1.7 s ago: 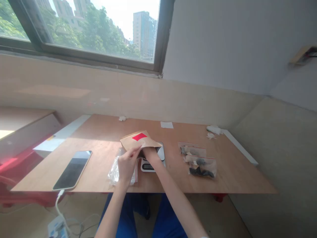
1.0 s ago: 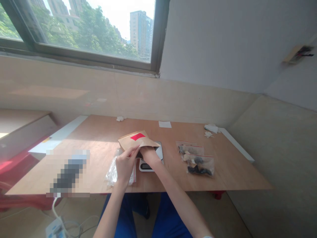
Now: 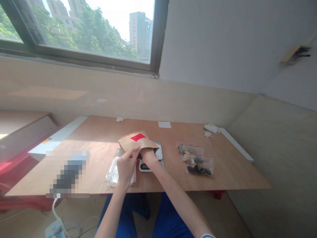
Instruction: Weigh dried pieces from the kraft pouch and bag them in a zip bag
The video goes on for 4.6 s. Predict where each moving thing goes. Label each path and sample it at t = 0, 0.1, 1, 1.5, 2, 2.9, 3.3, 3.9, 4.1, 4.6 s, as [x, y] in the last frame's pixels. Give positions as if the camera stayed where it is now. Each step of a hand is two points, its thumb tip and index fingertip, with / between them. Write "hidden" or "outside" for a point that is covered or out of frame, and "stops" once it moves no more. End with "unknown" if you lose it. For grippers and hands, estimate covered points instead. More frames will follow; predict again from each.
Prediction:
bunch of dried peel pieces: hidden hidden [161, 146] [156, 148] [157, 148] [153, 151] [151, 151] [153, 149] stops
left hand: [140, 151]/[140, 148] [140, 150]/[140, 148] [126, 138]/[126, 136] [128, 141]/[128, 141] [129, 142]/[129, 141] [129, 143]/[129, 141] [125, 142]/[125, 141] stops
right hand: [139, 148]/[134, 144] [141, 149]/[137, 145] [157, 152]/[157, 147] [157, 150]/[157, 144] [156, 147]/[158, 143] [153, 140]/[151, 139] [146, 143]/[146, 140] [157, 150]/[154, 147] [158, 148]/[155, 147] [161, 146]/[158, 144]

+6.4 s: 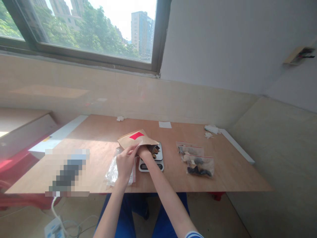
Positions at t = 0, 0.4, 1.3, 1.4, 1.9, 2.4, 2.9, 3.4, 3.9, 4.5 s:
handful of dried peel pieces: hidden hidden [144, 146] [145, 147] [159, 149] [168, 156] [164, 155] [163, 155] [171, 155] [157, 149]
left hand: [138, 147]/[139, 145] [137, 146]/[137, 144] [138, 144]/[138, 144] [138, 144]/[138, 144] [137, 143]/[137, 143] [132, 141]/[132, 141] stops

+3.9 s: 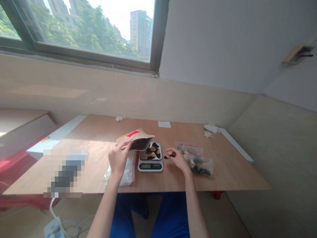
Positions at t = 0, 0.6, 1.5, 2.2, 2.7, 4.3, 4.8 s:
kraft paper pouch with red label: [135, 139] [135, 139] [133, 139] [134, 138] [134, 139] [128, 127] [128, 127]
handful of dried peel pieces: [170, 155] [156, 149] [156, 146] hidden hidden hidden hidden
single dried peel piece: hidden hidden hidden [167, 145] [162, 143] [173, 152] [171, 148]
left hand: [132, 142]/[132, 141] [129, 142]/[130, 141] [127, 141]/[127, 141] [127, 141]/[126, 140] [127, 141]/[126, 140] [121, 123]/[111, 116] [129, 159]/[130, 159]
right hand: [167, 156]/[166, 152] [152, 151]/[150, 147] [153, 147]/[150, 144] [163, 143]/[164, 142] [158, 142]/[158, 141] [170, 150]/[170, 148] [169, 147]/[167, 144]

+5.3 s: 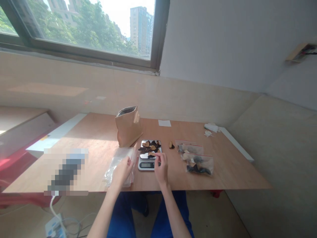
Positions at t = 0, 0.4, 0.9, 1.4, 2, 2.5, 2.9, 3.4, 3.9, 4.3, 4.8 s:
clear zip bag: [123, 163] [129, 161] [128, 153] [129, 154] [132, 155] [128, 153] [129, 154] [130, 154] [133, 155] [136, 158] [136, 160]
bunch of dried peel pieces: [150, 148] [150, 148] [150, 148] [150, 148] [150, 148] [150, 148] [145, 146] [145, 145] [149, 140] [138, 149] [136, 154]
left hand: [131, 161]/[129, 166] [133, 157]/[129, 164] [126, 146]/[123, 155] [129, 147]/[126, 155] [136, 151]/[135, 158] [124, 149]/[126, 157] unknown
right hand: [157, 156]/[154, 154] [141, 152]/[141, 157] [153, 154]/[151, 151] [157, 155]/[153, 156] [142, 150]/[141, 150] [148, 143]/[145, 139] [141, 150]/[142, 144] [144, 146]/[144, 146] [154, 135]/[149, 138] [140, 144]/[139, 147] [141, 146]/[138, 144]

